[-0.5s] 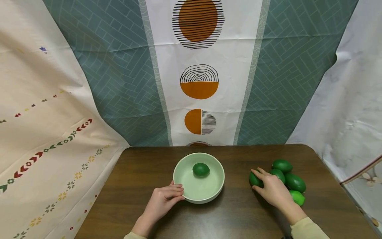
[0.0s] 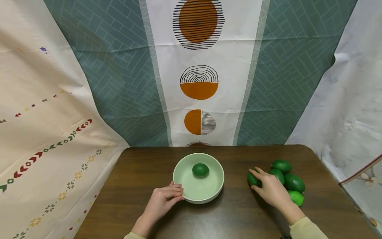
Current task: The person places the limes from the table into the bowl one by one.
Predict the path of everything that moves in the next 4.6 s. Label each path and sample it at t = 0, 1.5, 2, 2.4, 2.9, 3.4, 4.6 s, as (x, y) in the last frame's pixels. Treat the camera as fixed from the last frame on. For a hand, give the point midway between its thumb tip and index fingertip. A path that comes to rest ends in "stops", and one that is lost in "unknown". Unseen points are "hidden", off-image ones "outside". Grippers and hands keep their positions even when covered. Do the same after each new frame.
dark green lime: (255, 179) (250, 177) (248, 175) (245, 175) (243, 174) (239, 174) (235, 174)
right hand: (249, 179) (244, 177) (242, 175) (240, 175) (237, 174) (233, 174) (228, 174)

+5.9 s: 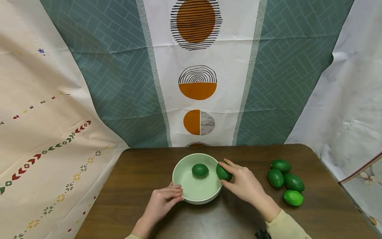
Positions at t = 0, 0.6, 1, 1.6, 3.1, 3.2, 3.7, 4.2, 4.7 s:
dark green lime: (224, 172) (214, 173) (209, 175) (209, 176) stops
right hand: (218, 173) (208, 173) (203, 175) (202, 177) (204, 179) (205, 179) (204, 176) stops

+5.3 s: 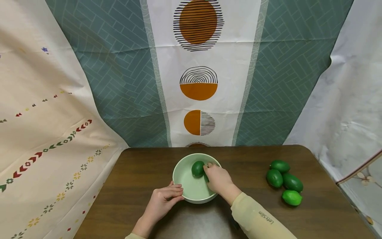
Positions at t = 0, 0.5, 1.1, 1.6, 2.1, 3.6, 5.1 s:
right hand: (205, 174) (203, 175) (204, 171) (210, 175) (235, 175) (291, 197) (287, 202)

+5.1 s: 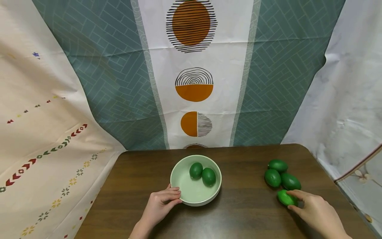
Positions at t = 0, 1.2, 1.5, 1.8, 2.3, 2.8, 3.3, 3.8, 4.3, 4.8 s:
bright green lime: (287, 199) (285, 202) (284, 202) (285, 202) (285, 201) (285, 202) (284, 202) (281, 202) (280, 201) (275, 201)
right hand: (285, 202) (281, 203) (281, 203) (281, 203) (280, 203) (279, 202) (278, 203) (276, 202) (274, 202) (270, 201)

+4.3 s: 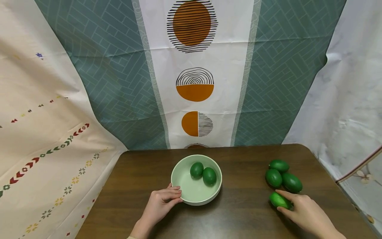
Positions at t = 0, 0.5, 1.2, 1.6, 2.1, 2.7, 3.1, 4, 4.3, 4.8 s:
bright green lime: (280, 201) (276, 201) (271, 199) (267, 199) (264, 197) (257, 194) (251, 192) (237, 187) (226, 185) (214, 185)
right hand: (275, 202) (271, 201) (266, 201) (263, 200) (259, 198) (252, 193) (247, 192) (233, 188) (222, 186) (210, 185)

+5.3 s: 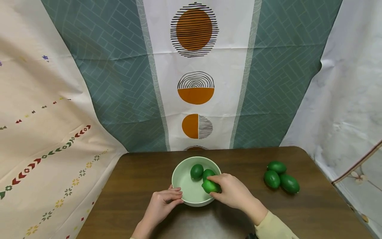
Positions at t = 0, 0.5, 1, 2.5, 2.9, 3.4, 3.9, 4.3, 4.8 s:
bright green lime: (211, 187) (207, 188) (205, 190) (205, 192) (205, 192) stops
right hand: (207, 186) (204, 189) (202, 193) (205, 195) (205, 193) (207, 180) (206, 180) (208, 177) (215, 175)

